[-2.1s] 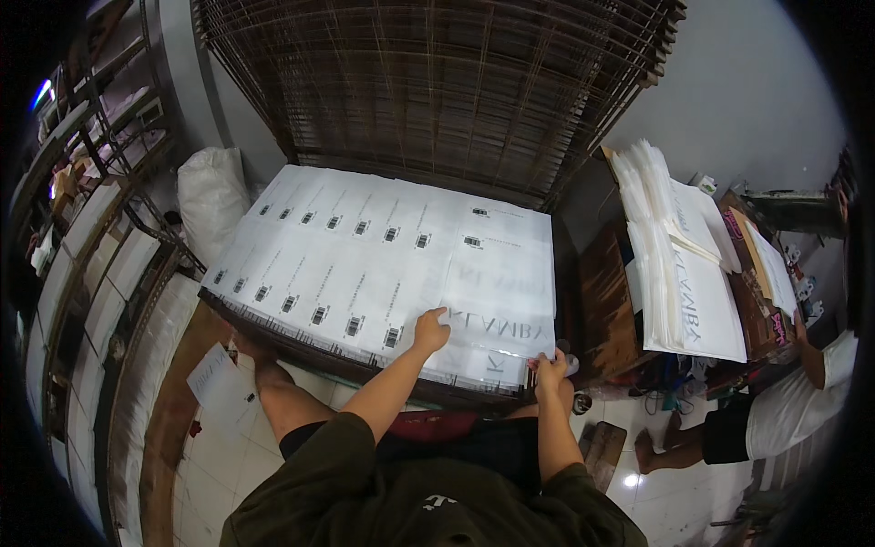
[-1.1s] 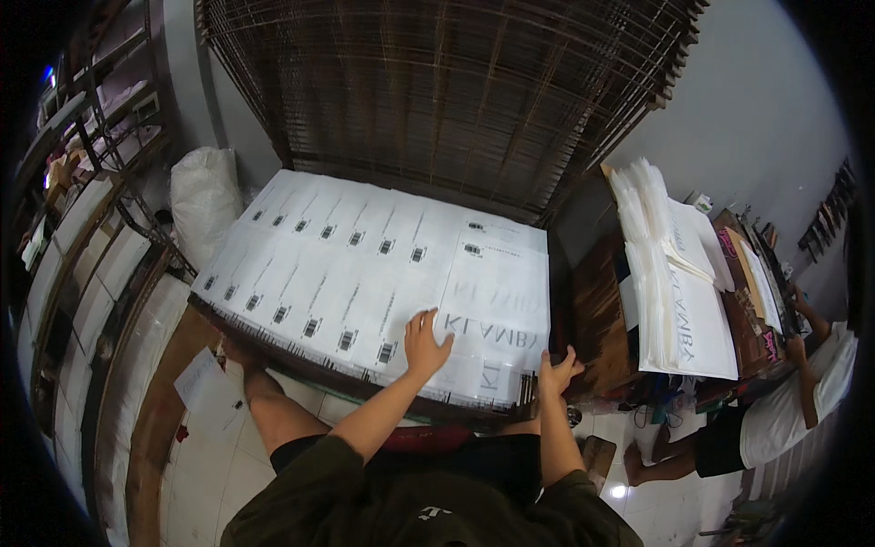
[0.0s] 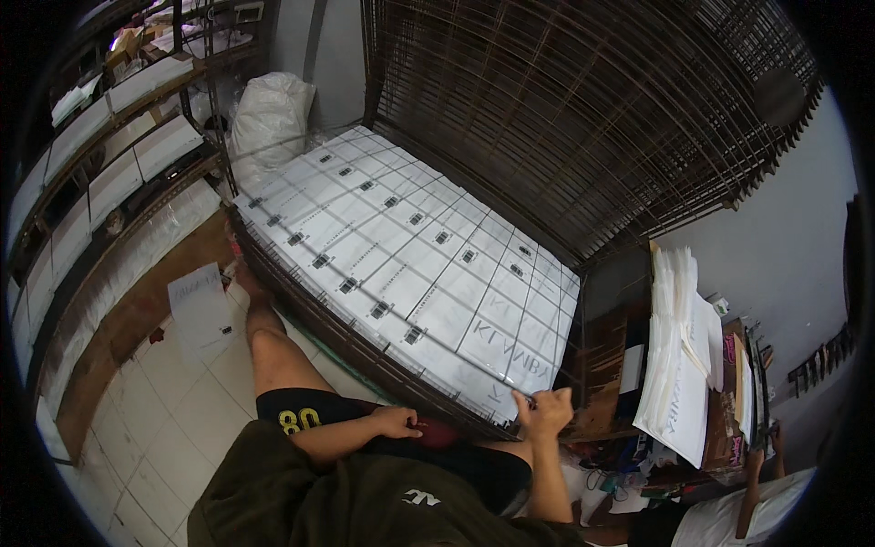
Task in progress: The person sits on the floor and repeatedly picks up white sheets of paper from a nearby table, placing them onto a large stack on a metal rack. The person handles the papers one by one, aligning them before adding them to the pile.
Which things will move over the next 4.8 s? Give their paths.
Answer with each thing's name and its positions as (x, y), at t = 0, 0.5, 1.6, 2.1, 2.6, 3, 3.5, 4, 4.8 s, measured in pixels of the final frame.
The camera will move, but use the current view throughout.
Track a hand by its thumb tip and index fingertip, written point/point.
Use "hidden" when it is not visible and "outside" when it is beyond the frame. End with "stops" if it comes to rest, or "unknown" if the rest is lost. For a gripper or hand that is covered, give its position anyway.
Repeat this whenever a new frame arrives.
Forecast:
white printed KLAMBY sheet: hidden hidden (720, 364) (670, 296) (572, 300) (450, 212) (344, 142) (371, 165) (370, 171)
left hand: (422, 437)/(412, 425) (418, 438)/(407, 427) (411, 430)/(401, 418) (414, 448)/(406, 434) (418, 452)/(417, 433) (444, 440)/(447, 425) (454, 446)/(453, 430) (463, 433)/(474, 418) (471, 429)/(483, 414)
right hand: (516, 395)/(535, 403) (501, 411)/(511, 410) (735, 347)/(740, 350) (737, 244)/(761, 237) (622, 237)/(612, 217) (489, 155)/(441, 146) (422, 139)/(422, 123) (415, 194)/(427, 183) (415, 200)/(427, 191)

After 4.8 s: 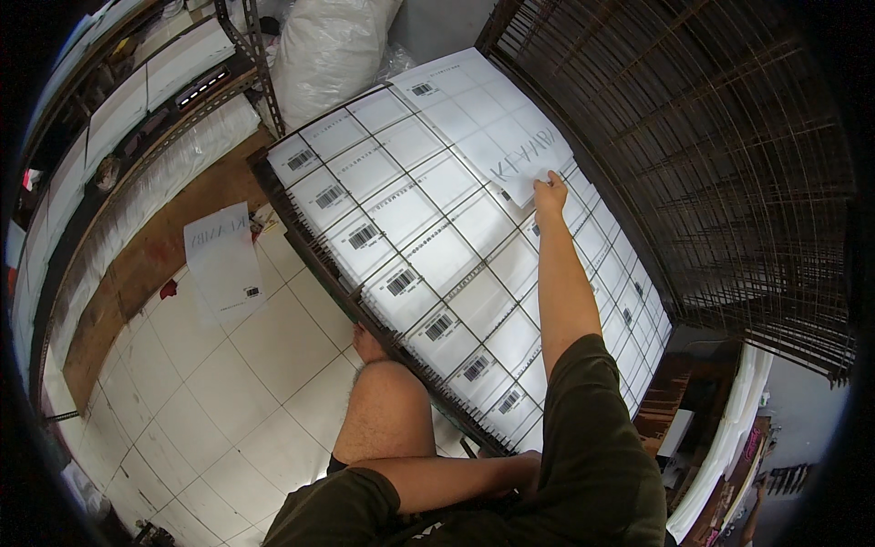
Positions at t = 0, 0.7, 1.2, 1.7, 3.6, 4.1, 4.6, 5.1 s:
white printed KLAMBY sheet: (479, 123) (480, 120) (487, 123) (446, 79) stops
white printed KLAMBY sheet: hidden hidden hidden hidden (764, 454) (603, 225) (524, 173) (518, 161)
left hand: (540, 516)/(552, 491) (532, 512)/(546, 487) (530, 514)/(545, 487) (507, 512)/(515, 484) (479, 497)/(482, 473) (490, 504)/(503, 479) (497, 505)/(508, 483) (500, 507)/(511, 484)
right hand: (534, 182)/(549, 172) (532, 188)/(541, 177) (525, 191)/(539, 183) (722, 420)/(740, 424) unknown

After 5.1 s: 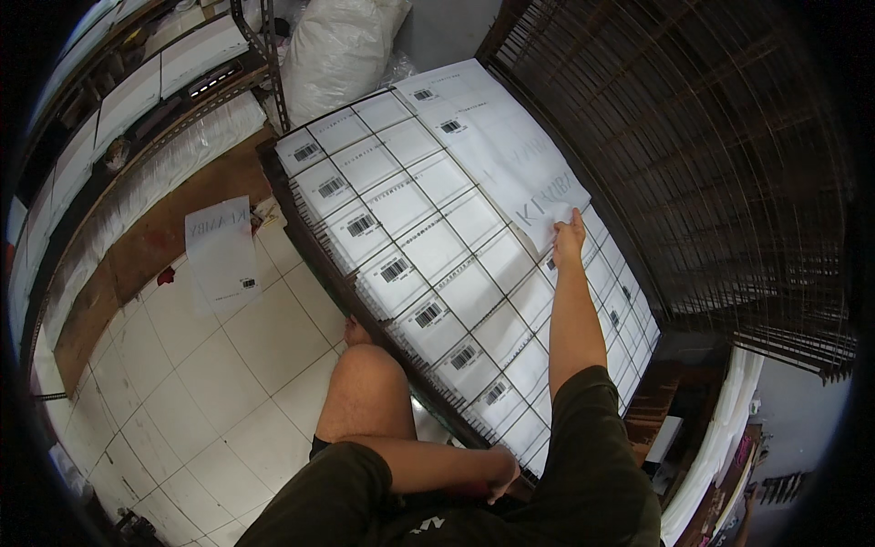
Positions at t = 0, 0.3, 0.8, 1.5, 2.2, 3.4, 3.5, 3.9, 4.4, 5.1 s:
white printed KLAMBY sheet: (510, 164) (509, 162) (511, 166) (477, 112) stops
white printed KLAMBY sheet: hidden hidden hidden hidden (717, 493) (709, 525) (701, 506) (695, 479) (694, 385) (541, 202)
left hand: (485, 503)/(497, 481) (486, 502)/(499, 481) (483, 503)/(495, 485) (466, 501)/(476, 476) (460, 500)/(473, 472) (676, 490)/(673, 463) (691, 477)/(682, 455) (673, 467)/(670, 438) (489, 528)/(504, 519) (498, 510)/(512, 494)
right hand: (556, 224)/(574, 209) (553, 221)/(569, 207) (556, 223)/(575, 212) (696, 417)/(712, 409) (709, 484)/(720, 487) (717, 483)/(731, 472) (730, 477)/(757, 462) (702, 454)/(738, 430) (770, 352)/(762, 279) (582, 263)/(597, 251)

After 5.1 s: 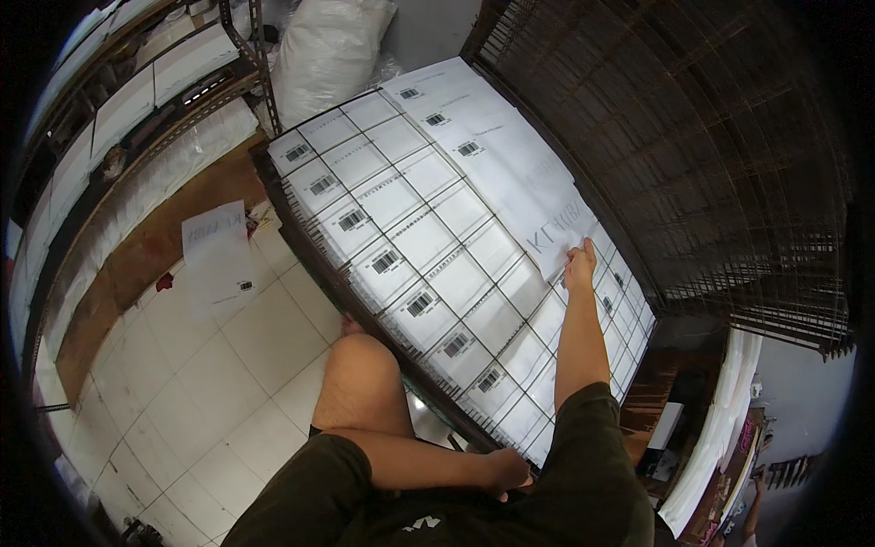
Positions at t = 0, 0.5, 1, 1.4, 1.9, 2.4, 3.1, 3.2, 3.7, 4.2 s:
white printed KLAMBY sheet: hidden hidden hidden hidden (731, 472) (755, 503) (705, 522) (693, 521) (730, 488) (690, 377)
left hand: (499, 499)/(512, 482) (500, 498)/(514, 480) (494, 500)/(509, 480) (485, 500)/(499, 483) (484, 489)/(497, 471) (576, 497)/(602, 477) (703, 488)/(711, 474) (708, 488)/(712, 473) (704, 524)/(719, 496) (506, 541)/(503, 519)
right hand: (570, 250)/(585, 238) (569, 243)/(585, 229) (574, 246)/(593, 234) (621, 383)/(643, 367) (699, 509)/(691, 536) (751, 503)/(759, 508) (771, 467)/(783, 436) (758, 471)/(759, 441) (746, 456)/(733, 449) (766, 374)/(755, 310)

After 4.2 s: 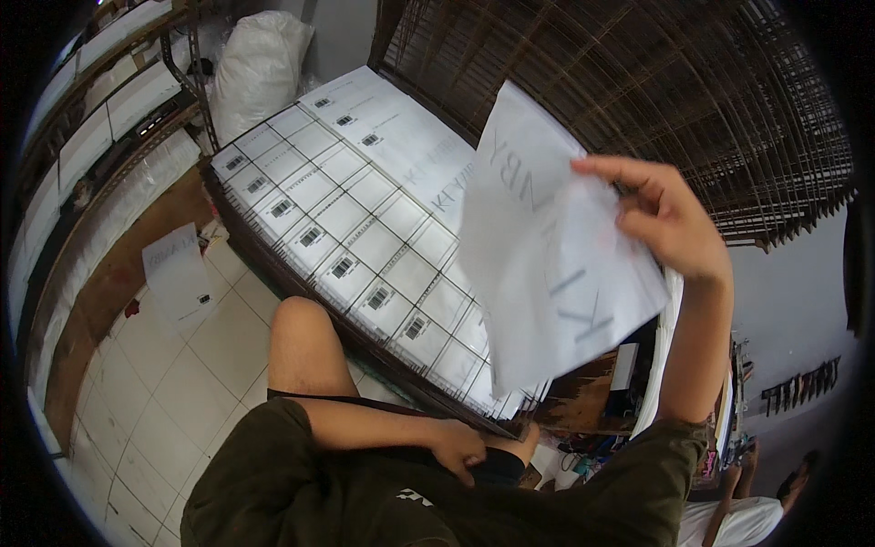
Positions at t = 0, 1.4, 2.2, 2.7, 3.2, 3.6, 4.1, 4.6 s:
white printed KLAMBY sheet: (547, 246) (453, 188) stops
white printed KLAMBY sheet: hidden hidden hidden (723, 397) (687, 401) (672, 345) (580, 385) (593, 352)
left hand: (466, 485)/(458, 462) (444, 451)/(461, 433) (435, 449)/(441, 432) (425, 449)/(420, 426) (425, 440)/(421, 418) (551, 429)/(570, 393) (619, 366)/(597, 359) (539, 453)/(541, 422)
right hand: (631, 226)/(584, 170) (504, 234)/(514, 217) (516, 257)/(534, 238) (694, 406)/(722, 423) (673, 412)/(680, 410) (676, 397)/(679, 391) (617, 379)/(660, 368) (619, 330)/(611, 295)

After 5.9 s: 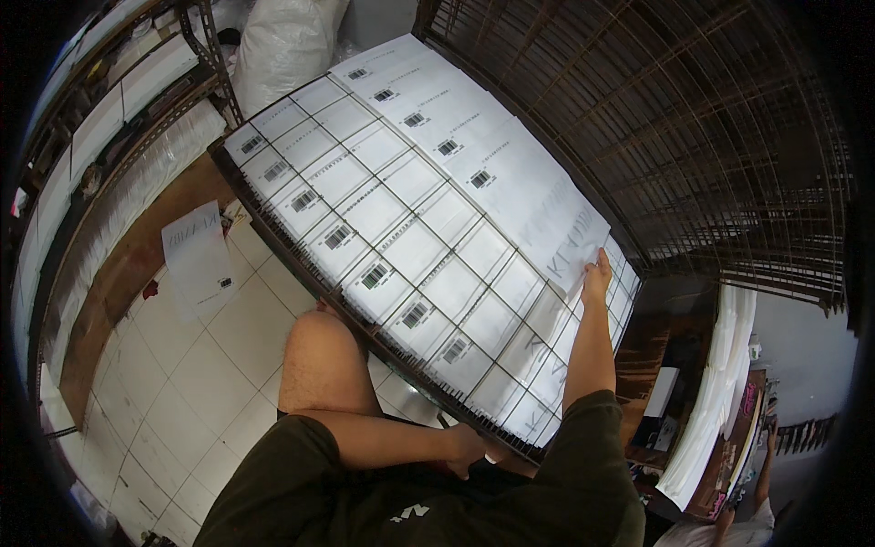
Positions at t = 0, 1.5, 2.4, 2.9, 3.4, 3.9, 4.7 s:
white printed KLAMBY sheet: hidden (761, 476) (740, 448) (717, 429) (596, 231) (557, 244) (558, 244)
left hand: (460, 476)/(476, 457) (440, 466)/(436, 442) (446, 465)/(442, 445) (446, 467)/(447, 447) (448, 465)/(451, 448) (462, 463)/(466, 458) (447, 455)/(453, 453)
right hand: (586, 266)/(599, 248) (706, 472)/(712, 466) (775, 429)/(789, 427) (771, 396)/(764, 338) (673, 316)/(683, 285) (605, 296)/(614, 278) (602, 294)/(613, 275)

